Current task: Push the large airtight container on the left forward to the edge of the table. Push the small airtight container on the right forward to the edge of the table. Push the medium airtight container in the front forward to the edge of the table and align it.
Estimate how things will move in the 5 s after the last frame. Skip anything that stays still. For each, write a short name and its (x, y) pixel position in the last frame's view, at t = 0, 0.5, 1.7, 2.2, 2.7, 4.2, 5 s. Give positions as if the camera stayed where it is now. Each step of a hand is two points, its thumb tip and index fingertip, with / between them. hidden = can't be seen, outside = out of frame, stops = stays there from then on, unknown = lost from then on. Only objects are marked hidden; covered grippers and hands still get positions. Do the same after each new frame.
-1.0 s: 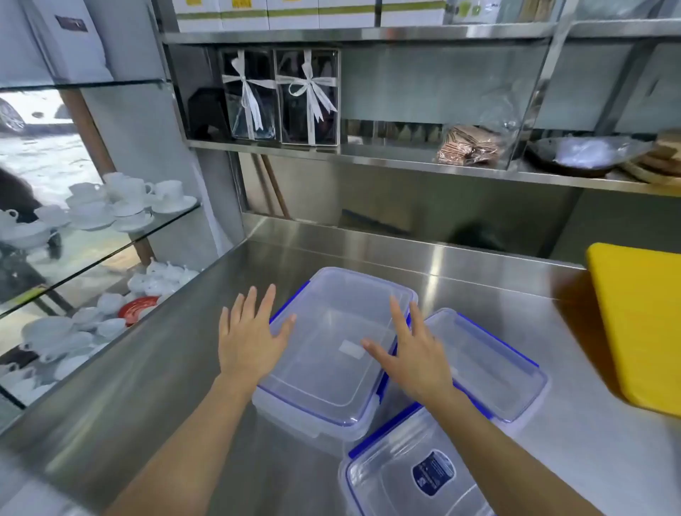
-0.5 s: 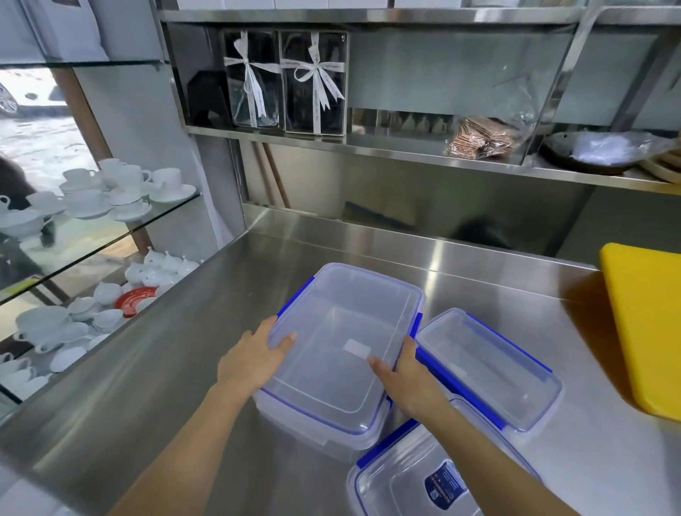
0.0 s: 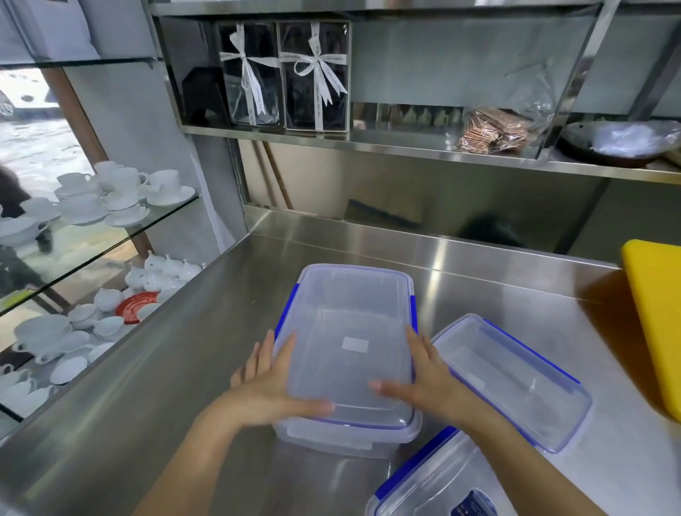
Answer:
large clear container with blue clips: (349, 351) (345, 322) (340, 274) stops
small clear container with blue clips: (513, 382) (513, 382) (503, 381) (497, 366) (483, 361) (460, 288) (460, 288)
medium clear container with blue label: (452, 489) (452, 489) (452, 489) (452, 489) (452, 489) (452, 489) (454, 507)
left hand: (335, 408)/(294, 327) (306, 397)/(310, 310) (453, 367)/(435, 375) (488, 363)/(484, 353) (470, 413)/(457, 325) (457, 348)/(442, 317) (457, 460)/(441, 441)
right hand: (365, 385)/(393, 320) (375, 398)/(379, 312) (478, 346)/(489, 318) (502, 342)/(535, 332) (507, 418)/(517, 340) (489, 336)/(506, 327) (511, 486)/(518, 473)

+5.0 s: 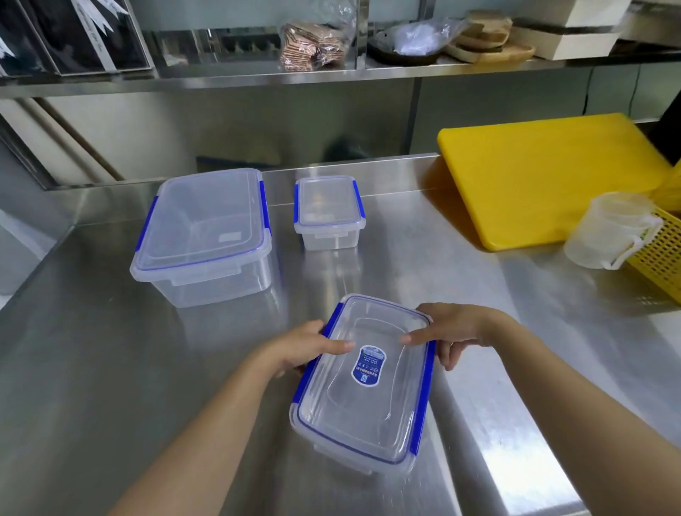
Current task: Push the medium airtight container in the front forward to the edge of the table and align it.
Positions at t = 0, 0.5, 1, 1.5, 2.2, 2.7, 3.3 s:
medium clear container with blue label: (367, 380) (395, 359) (415, 349) (447, 269) (417, 191) (435, 186) (435, 184)
left hand: (356, 342)/(343, 336) (380, 336)/(317, 302) (395, 437)/(378, 317) (429, 321)/(412, 269) (404, 226)/(392, 203) (424, 215)/(415, 194) (321, 199)/(298, 191)
right hand: (397, 339)/(403, 330) (393, 325)/(416, 275) (449, 408)/(428, 300) (471, 309)/(462, 259) (432, 216)/(438, 194) (448, 215)/(461, 191) (351, 224)/(361, 194)

